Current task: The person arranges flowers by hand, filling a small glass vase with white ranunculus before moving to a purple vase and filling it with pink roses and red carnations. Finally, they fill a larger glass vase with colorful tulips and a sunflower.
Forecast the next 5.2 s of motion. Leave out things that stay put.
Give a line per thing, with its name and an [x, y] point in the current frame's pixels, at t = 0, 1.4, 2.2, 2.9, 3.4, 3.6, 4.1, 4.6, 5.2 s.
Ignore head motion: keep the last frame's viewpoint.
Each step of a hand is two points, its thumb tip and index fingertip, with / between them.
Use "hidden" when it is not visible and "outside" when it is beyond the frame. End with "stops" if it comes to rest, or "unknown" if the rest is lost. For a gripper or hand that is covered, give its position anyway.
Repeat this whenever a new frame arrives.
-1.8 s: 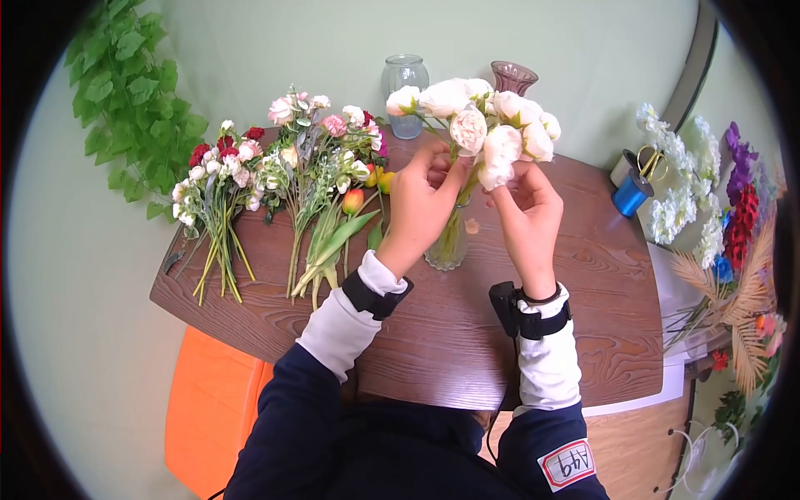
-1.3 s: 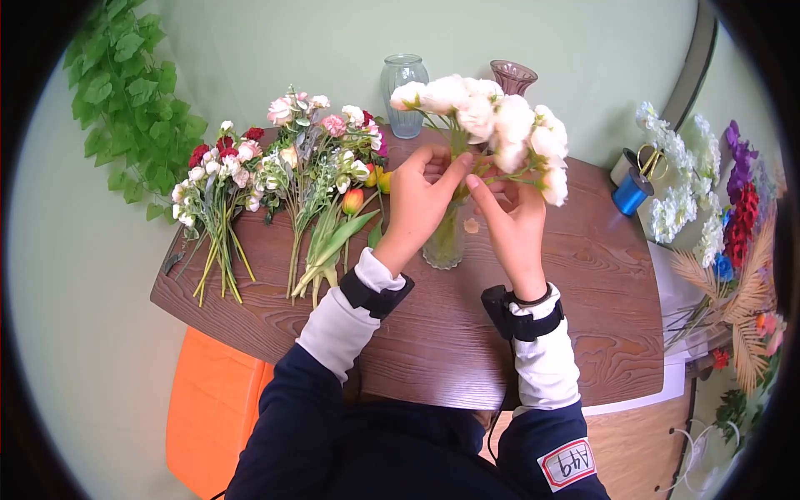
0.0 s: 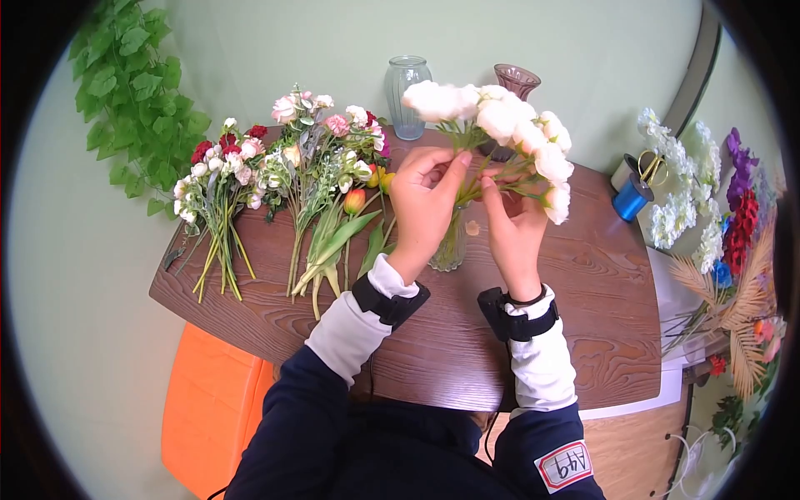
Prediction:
white ranunculus stem: hidden hidden [246, 213] [246, 213] [252, 214] [262, 191] [471, 182] [594, 153] [580, 124]
bunch of small white and red flowers: [211, 190] [211, 190] [206, 206] [203, 201] [203, 201] [206, 204] [212, 197] stops
left hand: [459, 157]/[457, 153] [469, 225]/[459, 193] [228, 241]/[218, 236] [214, 246]/[214, 245] [209, 249]/[217, 246] [210, 251]/[217, 246] [231, 234]/[205, 199] [474, 241]/[459, 179] [477, 222]/[474, 198]
right hand: [485, 184]/[490, 171] [491, 184]/[501, 190] [458, 207]/[473, 197] [390, 254]/[412, 252] [209, 232]/[217, 239] [220, 212]/[225, 216] [375, 214]/[375, 198] [570, 158]/[573, 144] [553, 133]/[554, 122]

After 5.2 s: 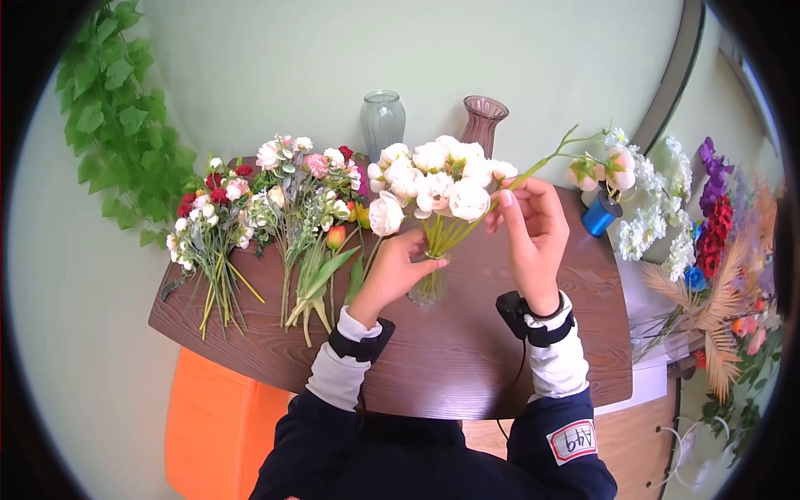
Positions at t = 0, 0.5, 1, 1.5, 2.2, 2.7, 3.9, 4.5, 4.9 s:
white ranunculus stem: [541, 164] [541, 169] [531, 189] [551, 200] [567, 189] [554, 185] [529, 218] [508, 233] [515, 223]
right hand: [504, 196]/[506, 185] [488, 190]/[496, 187] [486, 212]/[491, 188] [454, 230]/[457, 236] [455, 225]/[456, 227] [448, 230]/[451, 234] [461, 234]/[466, 231] [437, 250]/[442, 244] [455, 232]/[460, 228]

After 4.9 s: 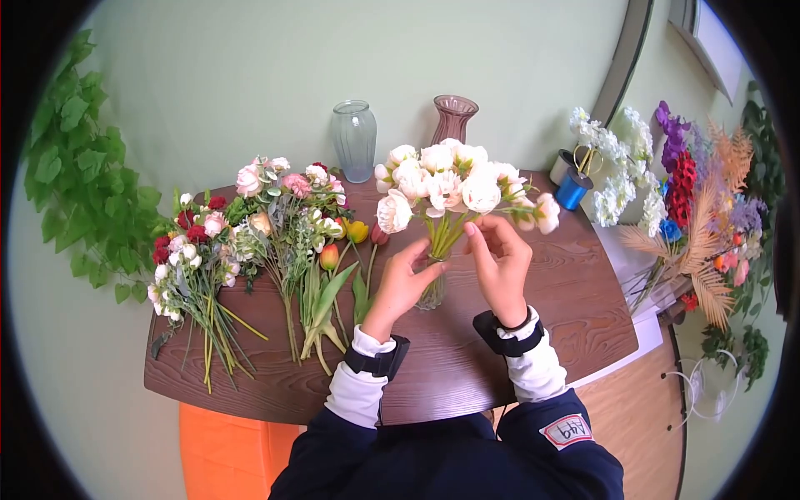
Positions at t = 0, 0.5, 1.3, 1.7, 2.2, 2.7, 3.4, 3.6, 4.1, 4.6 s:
bunch of white ranunculus: [441, 191] [441, 191] [432, 190] [414, 200] [423, 192] [432, 193] stops
white ranunculus stem: [508, 211] [490, 210] hidden hidden hidden hidden hidden hidden hidden hidden
bunch of small white and red flowers: [186, 276] [186, 276] [186, 276] [186, 276] [186, 276] [186, 276] [187, 280] [181, 284] [183, 291] [187, 295]
right hand: [469, 229]/[472, 224] [451, 237]/[454, 234] [455, 254]/[464, 241] [426, 262]/[429, 239] [430, 250]/[435, 244] [434, 248]/[442, 242] [434, 247]/[446, 248] [434, 246]/[447, 249] [433, 246]/[447, 249] [447, 286]/[465, 278]

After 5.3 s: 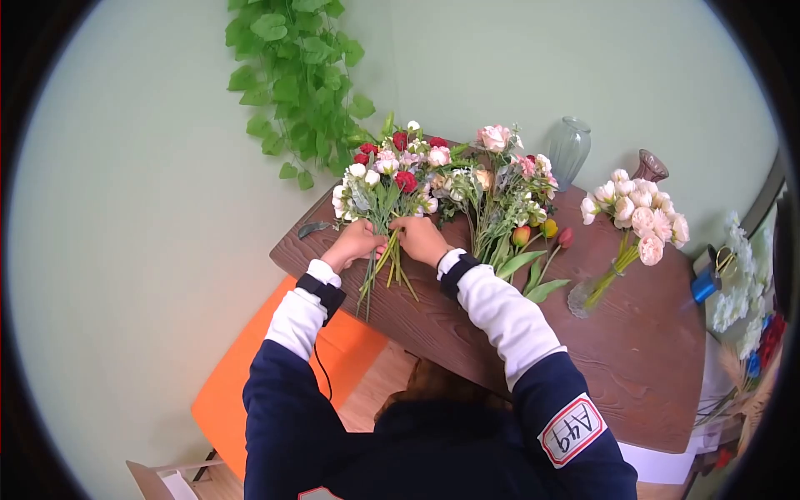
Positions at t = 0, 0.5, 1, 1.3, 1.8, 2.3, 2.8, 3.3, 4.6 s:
white ranunculus stem: [402, 225] [405, 205] [450, 171] [477, 160] [543, 176] [727, 265] [718, 257] [712, 244] [702, 242]
left hand: [387, 239]/[377, 237] [369, 244]/[361, 237] [383, 243]/[374, 229] [390, 240]/[377, 218] [438, 216]/[430, 188] [616, 288]/[614, 244] [619, 282]/[627, 259] stops
right hand: [399, 234]/[395, 234] [409, 204]/[406, 203] [445, 165]/[431, 165] [483, 161]/[475, 159] [549, 222]/[551, 203] [708, 278]/[709, 270] [704, 263]/[704, 261] [687, 251]/[688, 252] [653, 256]/[654, 258]

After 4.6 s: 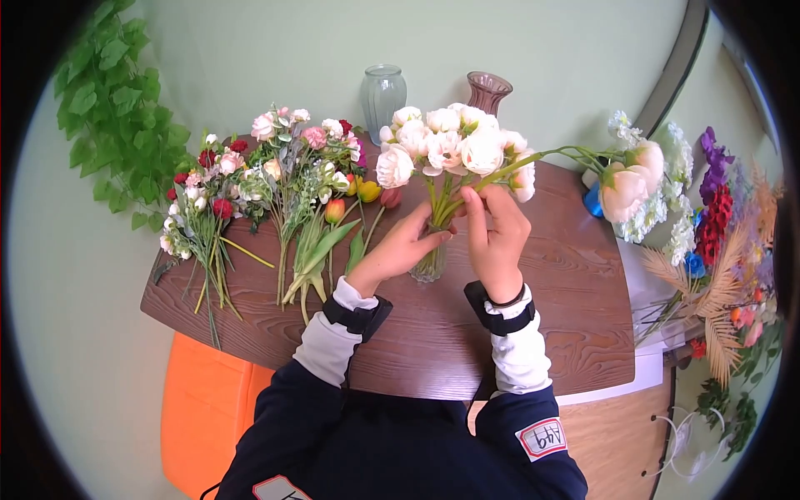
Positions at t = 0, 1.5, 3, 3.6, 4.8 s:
white ranunculus stem: [550, 152] [535, 129] [532, 176] [500, 188] [498, 193]
right hand: [464, 194]/[468, 196] [467, 192]/[472, 194] [471, 202]/[480, 210] [452, 218]/[464, 220] [460, 212]/[467, 217]

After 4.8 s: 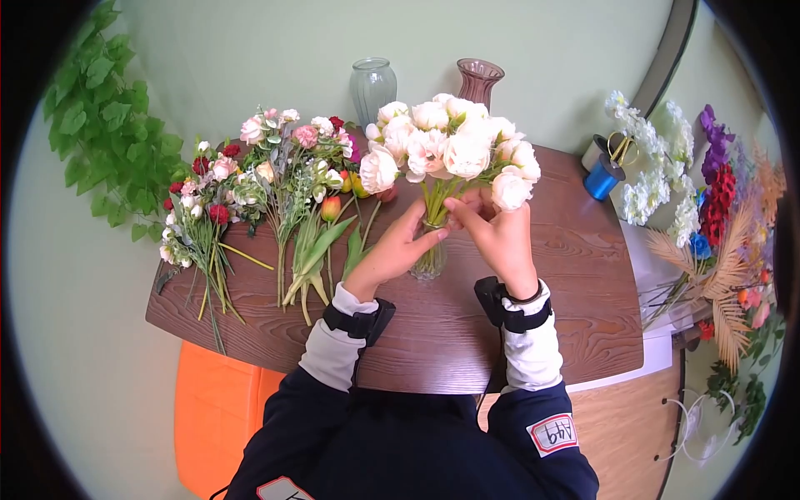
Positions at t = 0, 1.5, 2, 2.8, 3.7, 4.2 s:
right hand: [454, 203]/[462, 208] [473, 181]/[468, 177] [482, 176]/[480, 173] [484, 183]/[504, 164] [498, 186]/[507, 152] [498, 183]/[509, 154]

